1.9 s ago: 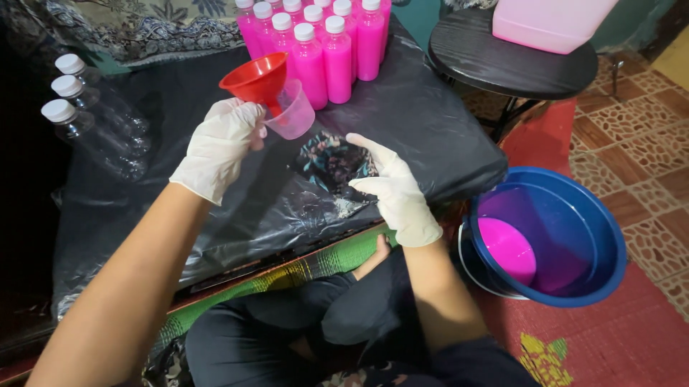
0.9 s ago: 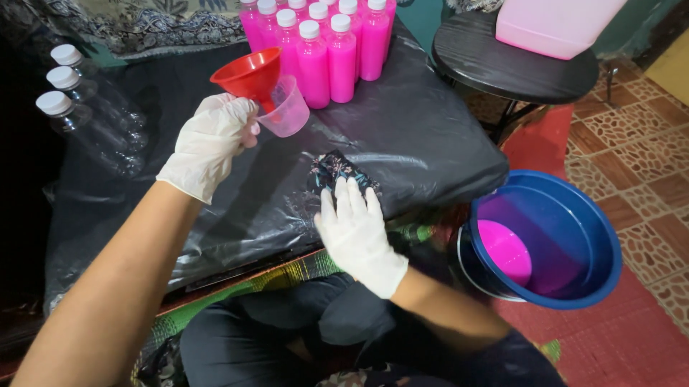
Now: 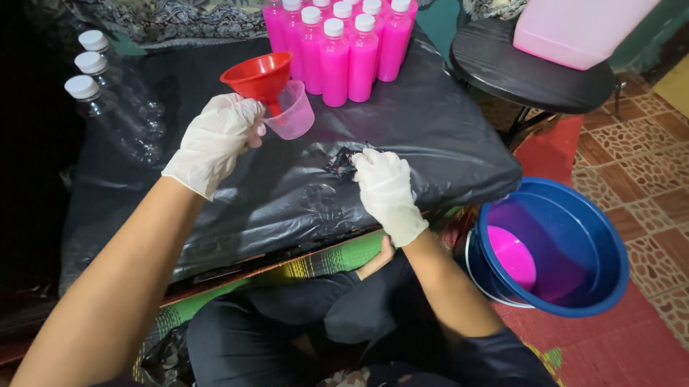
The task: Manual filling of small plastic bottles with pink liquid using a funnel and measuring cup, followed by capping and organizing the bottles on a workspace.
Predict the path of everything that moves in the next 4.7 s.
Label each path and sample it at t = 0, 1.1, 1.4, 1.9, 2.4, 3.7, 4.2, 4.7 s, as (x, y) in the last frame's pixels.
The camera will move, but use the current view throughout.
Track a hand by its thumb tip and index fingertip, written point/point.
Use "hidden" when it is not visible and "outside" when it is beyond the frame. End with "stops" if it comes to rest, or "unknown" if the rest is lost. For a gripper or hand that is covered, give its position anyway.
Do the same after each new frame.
red plastic funnel: (258, 80) (250, 81) (243, 80) (213, 77) (202, 76) (221, 79) (243, 78) (216, 62)
translucent measuring cup: (290, 113) (279, 116) (270, 115) (241, 113) (228, 110) (249, 111) (272, 113) (249, 103)
dark floral cloth: (347, 162) (286, 200) (300, 149) (273, 143) (219, 178) (444, 130) (349, 149) (281, 160)
left hand: (265, 105)/(264, 121) (252, 113)/(250, 125) (242, 112)/(241, 124) (210, 110)/(211, 124) (198, 109)/(199, 124) (221, 110)/(219, 121) (247, 111)/(245, 125) (221, 104)/(214, 112)
right hand: (354, 172)/(356, 160) (298, 197)/(274, 190) (301, 150)/(295, 145) (275, 148)/(260, 137) (233, 180)/(221, 169) (451, 131)/(447, 125) (345, 151)/(347, 144) (277, 144)/(277, 124)

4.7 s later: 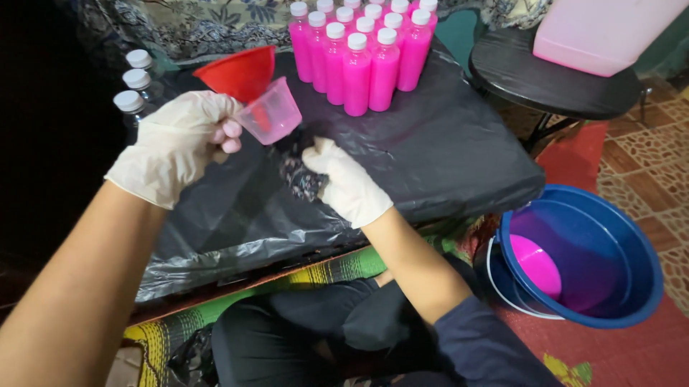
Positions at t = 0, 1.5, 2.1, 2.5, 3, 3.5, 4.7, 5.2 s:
red plastic funnel: (240, 76) (281, 149) stops
translucent measuring cup: (271, 113) (376, 121) (458, 100) (448, 102) (451, 84) (445, 74) (440, 72) (456, 115)
dark floral cloth: (300, 168) (396, 175) (528, 127) (525, 128) (480, 124) (456, 121) (446, 134) (460, 131)
left hand: (246, 115)/(239, 122) (356, 116)/(356, 131) (442, 98)/(435, 111) (434, 98)/(426, 111) (432, 82)/(428, 99) (425, 73)/(421, 91) (415, 78)/(414, 92) (444, 117)/(434, 129)
right hand: (296, 152)/(297, 133) (405, 175)/(405, 160) (543, 122)/(550, 111) (543, 127)/(544, 118) (486, 119)/(496, 101) (480, 124)/(478, 102) (483, 123)/(487, 112) (508, 107)/(515, 94)

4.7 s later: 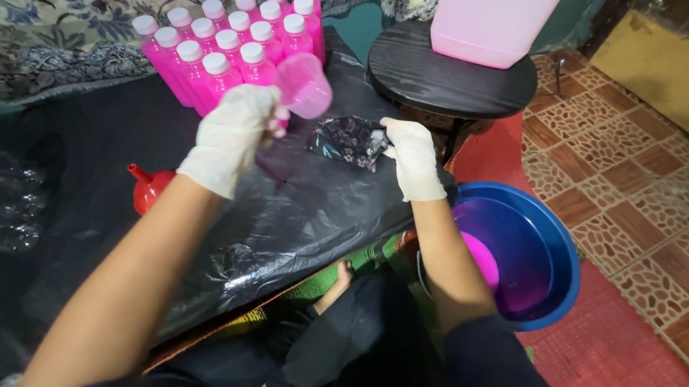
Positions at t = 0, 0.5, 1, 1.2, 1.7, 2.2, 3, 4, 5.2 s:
red plastic funnel: (151, 189) (151, 189) (151, 189) (151, 189) (166, 189) (174, 168) (324, 154) (350, 106) (237, 154)
translucent measuring cup: (304, 86) (349, 124) (346, 125) (346, 125) (346, 125) (346, 125) (346, 125) (346, 125) (231, 176)
dark floral cloth: (349, 142) (363, 137) (363, 137) (363, 137) (363, 137) (363, 137) hidden (360, 142) (249, 182)
left hand: (279, 95)/(286, 110) (339, 126)/(331, 140) (152, 121)/(149, 107) (115, 176)/(96, 160) (148, 171)/(137, 162) (140, 134)/(140, 129) (284, 120)/(299, 133) (317, 147)/(308, 144) (198, 202)/(195, 196)
right hand: (382, 126)/(385, 113) (399, 110)/(403, 94) (405, 111)/(408, 96) (411, 107)/(414, 92) (410, 97)/(419, 91) (369, 107)/(367, 93) (341, 149)/(357, 161) (373, 94)/(389, 115) (268, 173)/(277, 161)

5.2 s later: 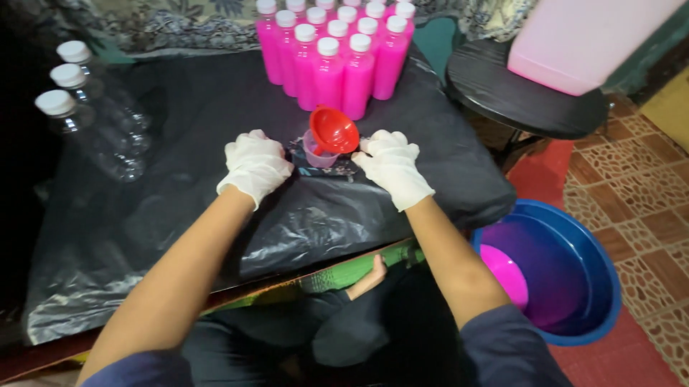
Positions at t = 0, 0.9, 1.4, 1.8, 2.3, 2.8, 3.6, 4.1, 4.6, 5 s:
red plastic funnel: (333, 132) (238, 110) (239, 84) (237, 84) (237, 106) (242, 140) (301, 150) (351, 146) (336, 153) (336, 153)
translucent measuring cup: (320, 151) (230, 130) (231, 104) (229, 106) (231, 128) (234, 161) (290, 169) (338, 164) (328, 174) (328, 174)
dark floral cloth: (325, 161) (232, 140) (231, 112) (230, 114) (229, 140) (237, 173) (290, 184) (336, 179) (319, 190) (319, 190)
left hand: (286, 168)/(280, 163) (202, 147)/(187, 145) (198, 120)/(191, 117) (200, 125)/(191, 124) (196, 152)/(192, 152) (203, 185)/(192, 182) (265, 196)/(253, 188) (309, 188)/(296, 182) (297, 200)/(287, 197) (304, 199)/(292, 201)
right hand: (353, 155)/(358, 147) (267, 132)/(271, 130) (266, 106)/(269, 108) (267, 107)/(268, 111) (273, 128)/(279, 126) (278, 158)/(288, 156) (324, 168)/(329, 165) (367, 169)/(368, 162) (374, 169)/(374, 140) (312, 195)/(391, 140)

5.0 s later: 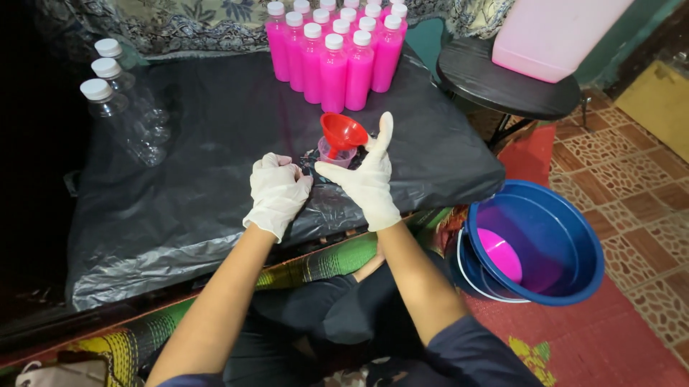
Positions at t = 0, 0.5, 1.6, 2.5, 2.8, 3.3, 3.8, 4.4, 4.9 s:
red plastic funnel: (343, 132) (350, 130) (408, 124) (406, 128) (416, 123) (399, 123) (376, 128) (369, 127) (375, 120)
translucent measuring cup: (336, 153) (342, 149) (392, 139) (387, 141) (397, 135) (380, 137) (357, 141) (351, 140) (355, 132)
dark floral cloth: (321, 166) (321, 164) (356, 155) (274, 172) (310, 109) (335, 204) (191, 234) (152, 204) (233, 101)
left hand: (310, 181)/(299, 183) (310, 182)/(300, 185) (337, 174)/(347, 142) (250, 189)/(258, 180) (296, 116)/(297, 119) (306, 210)/(321, 209) (154, 242)/(165, 239) (117, 226)/(128, 219) (219, 121)/(226, 109)
right hand: (319, 172)/(390, 119) (328, 163)/(393, 117) (379, 157)/(448, 106) (377, 158)/(443, 106) (387, 153)/(454, 100) (370, 156)/(436, 100) (353, 159)/(410, 102) (350, 160)/(402, 102) (347, 156)/(409, 90)

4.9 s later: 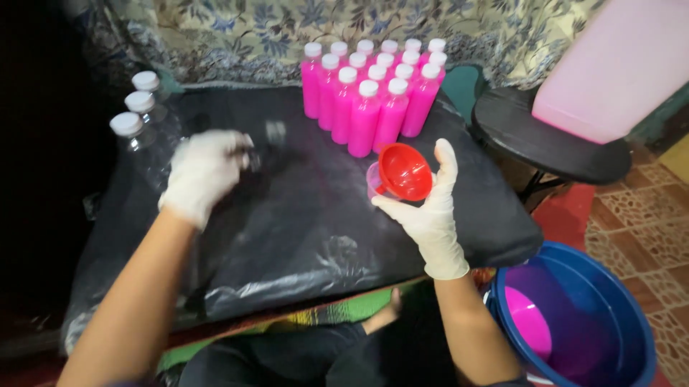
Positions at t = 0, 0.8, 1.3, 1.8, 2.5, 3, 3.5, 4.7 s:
red plastic funnel: (404, 173) (427, 166) (438, 161) (447, 169) (485, 176) (530, 183) (558, 192) (595, 196)
translucent measuring cup: (382, 183) (404, 174) (414, 169) (422, 176) (457, 183) (498, 190) (522, 197) (558, 200)
dark floral cloth: (262, 147) (324, 198) (350, 221) (378, 245) (349, 150) (431, 176) (486, 253) hidden
left hand: (244, 160)/(253, 148) (300, 187)/(311, 177) (287, 124)/(289, 122) (358, 237)/(369, 244) (337, 170)/(341, 168) (405, 173)/(423, 158) (469, 244)/(462, 243) (447, 169)/(445, 169)
right hand: (371, 206)/(442, 145) (398, 200)/(468, 139) (406, 193)/(476, 135) (413, 199)/(488, 142) (455, 202)/(531, 155) (492, 210)/(584, 164) (515, 216)/(615, 171) (552, 216)/(658, 177)

